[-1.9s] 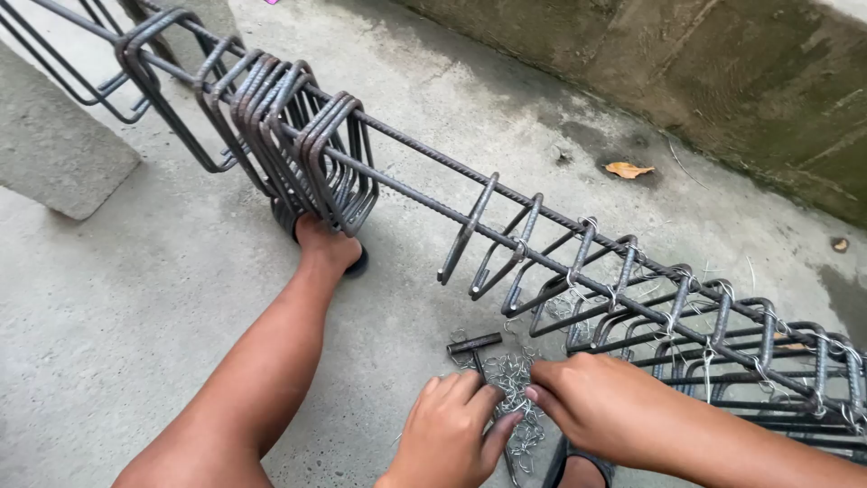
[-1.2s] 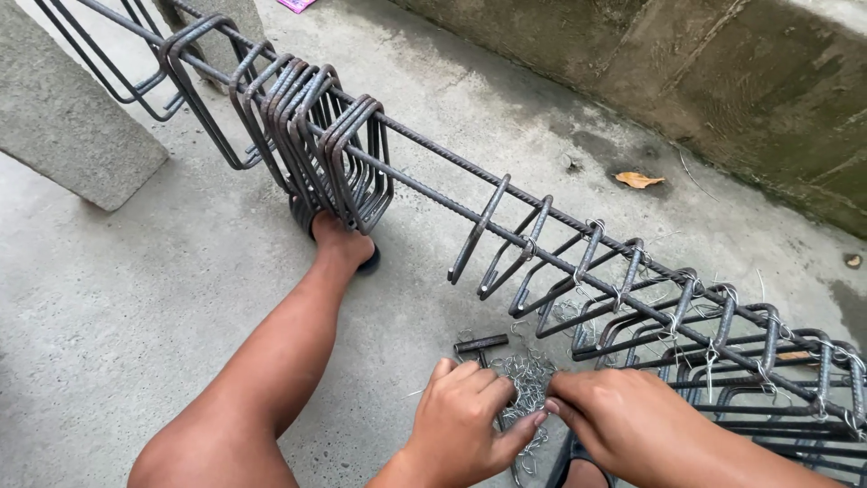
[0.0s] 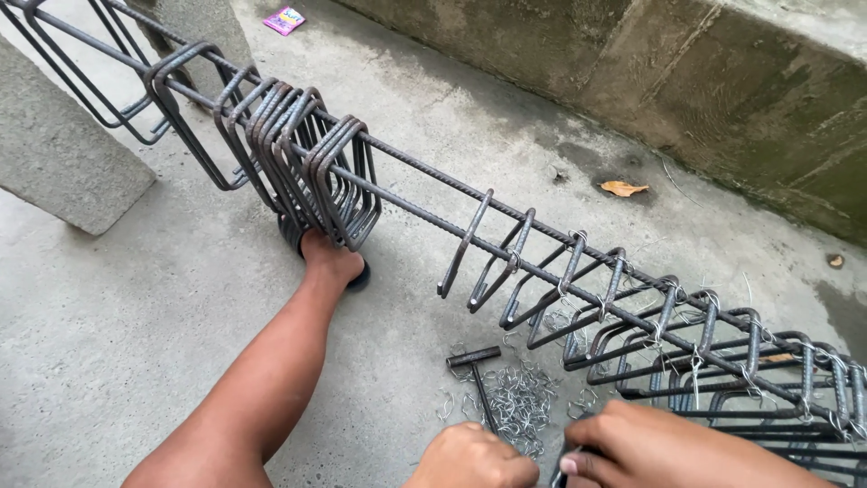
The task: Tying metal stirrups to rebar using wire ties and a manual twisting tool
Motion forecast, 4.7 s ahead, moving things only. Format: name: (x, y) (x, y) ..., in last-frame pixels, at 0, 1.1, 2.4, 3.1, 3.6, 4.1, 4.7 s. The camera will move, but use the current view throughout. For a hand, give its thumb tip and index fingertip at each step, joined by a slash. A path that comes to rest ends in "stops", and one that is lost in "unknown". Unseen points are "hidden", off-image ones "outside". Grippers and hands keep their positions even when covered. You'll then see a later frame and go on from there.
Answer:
thin silver tie wire: (551, 473) (541, 408) (559, 424) (542, 412) (544, 430) (557, 448) (543, 408)
right hand: (573, 469)/(594, 478) (559, 411)/(539, 374) (570, 430)/(588, 447) (557, 419)/(583, 416) (571, 439)/(587, 435) (613, 467)/(583, 477) (601, 426)/(573, 395)

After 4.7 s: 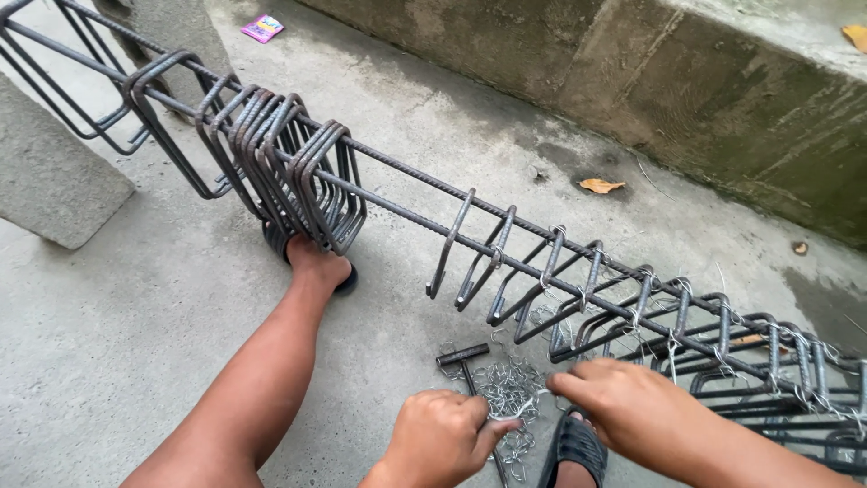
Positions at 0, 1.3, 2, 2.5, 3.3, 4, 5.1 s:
thin silver tie wire: (530, 403) (566, 418) (522, 412) (558, 439) (536, 383) (534, 375) (509, 377)
right hand: (585, 416)/(557, 388) (609, 384)/(583, 367) (603, 414)/(581, 404) (625, 428)/(607, 435) (588, 366)/(579, 339) (603, 355)/(612, 356) (609, 421)/(613, 401)

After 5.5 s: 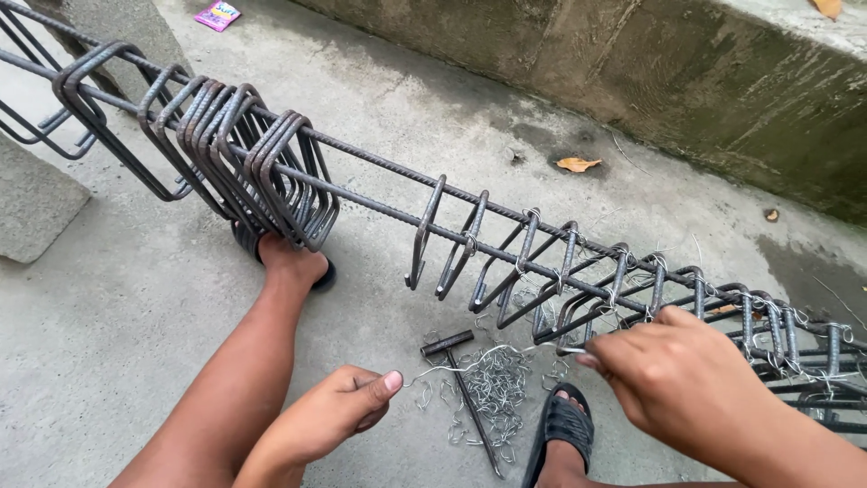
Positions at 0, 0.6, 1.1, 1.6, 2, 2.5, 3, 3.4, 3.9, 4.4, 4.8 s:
thin silver tie wire: (499, 350) (505, 380) (521, 362) (547, 381) (554, 407) (533, 370) (488, 339) (500, 365) (547, 397) (540, 377) (518, 359)
right hand: (590, 361)/(609, 372) (555, 392)/(518, 365) (588, 354)/(564, 343) (630, 374)/(595, 358) (598, 400)/(617, 388) (563, 361)/(594, 366) (514, 328)/(550, 330) (512, 346)/(548, 337) (569, 380)/(607, 382) (567, 392)/(598, 403) (538, 378)/(571, 380)

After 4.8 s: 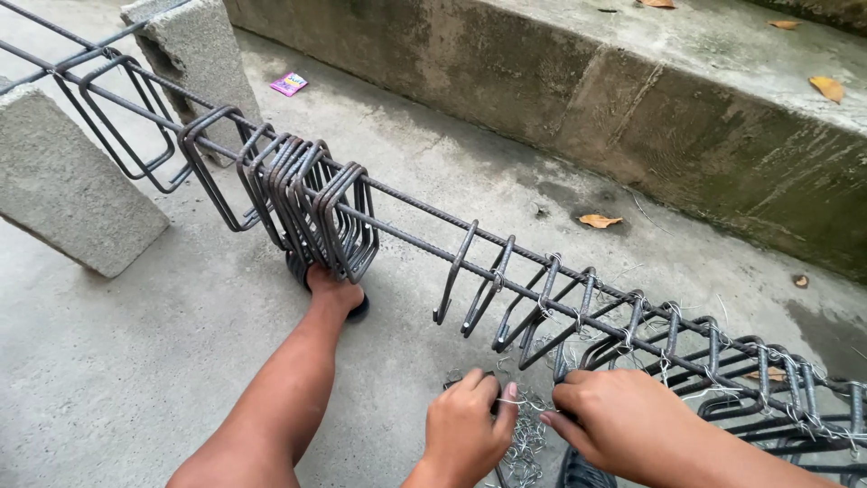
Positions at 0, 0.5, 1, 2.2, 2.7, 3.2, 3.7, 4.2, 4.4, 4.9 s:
thin silver tie wire: (534, 405) (566, 472) (581, 465) (528, 392) (529, 379) (467, 336) (415, 325) (433, 341) (443, 385) (475, 416)
left hand: (325, 260)/(333, 244) (325, 264)/(329, 247) (325, 259)/(330, 244) (325, 264)/(336, 243) (326, 264)/(334, 247) (340, 264)/(348, 263) (348, 275)/(355, 283) (349, 279)/(355, 285) (355, 274)/(357, 271) (355, 277)/(351, 269)
right hand: (551, 418)/(582, 423) (597, 470)/(620, 468) (610, 466)/(633, 469) (628, 321)/(618, 321) (554, 361)/(550, 361) (491, 360)/(483, 386) (432, 323)/(403, 338) (425, 385)/(458, 396) (452, 431)/(475, 423) (493, 461)/(536, 462)

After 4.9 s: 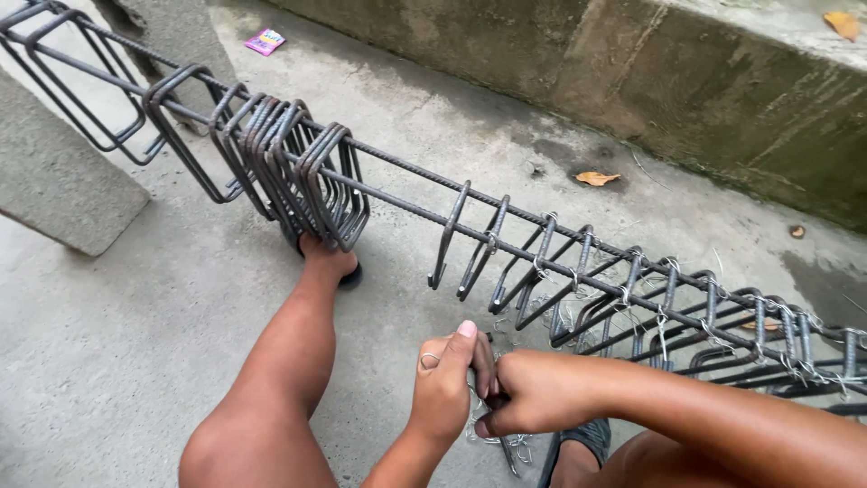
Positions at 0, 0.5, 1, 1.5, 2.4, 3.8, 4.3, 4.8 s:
thin silver tie wire: (469, 380) (557, 421) hidden hidden (539, 367) (531, 364) (541, 356) (543, 383)
left hand: (343, 244)/(339, 236) (347, 244)/(343, 228) (350, 243)/(342, 235) (350, 242)/(342, 231) (322, 221)/(329, 204) (349, 230)/(356, 231) (339, 230)/(341, 228) (333, 221)/(345, 212)
right hand: (486, 427)/(529, 427) (579, 429)/(592, 427) unknown

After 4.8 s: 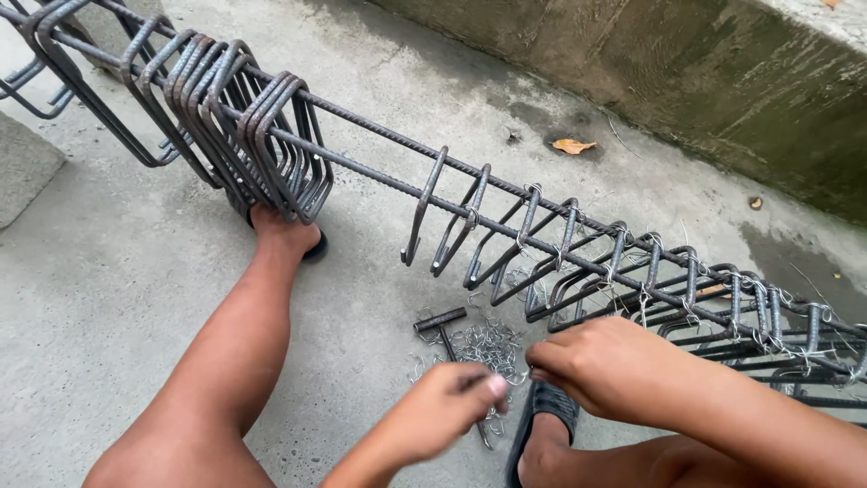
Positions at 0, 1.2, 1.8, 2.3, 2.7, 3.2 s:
thin silver tie wire: (519, 378) (480, 330) (470, 329) (479, 332) (490, 330) (475, 286)
left hand: (286, 197)/(301, 186) (276, 195)/(278, 185) (276, 194)/(287, 178) (274, 193)/(279, 179) stops
right hand: (547, 375)/(556, 368) (435, 232)/(442, 273) (429, 234)/(435, 268) (437, 230)/(448, 272) (468, 226)/(491, 268) (480, 231)/(448, 223)

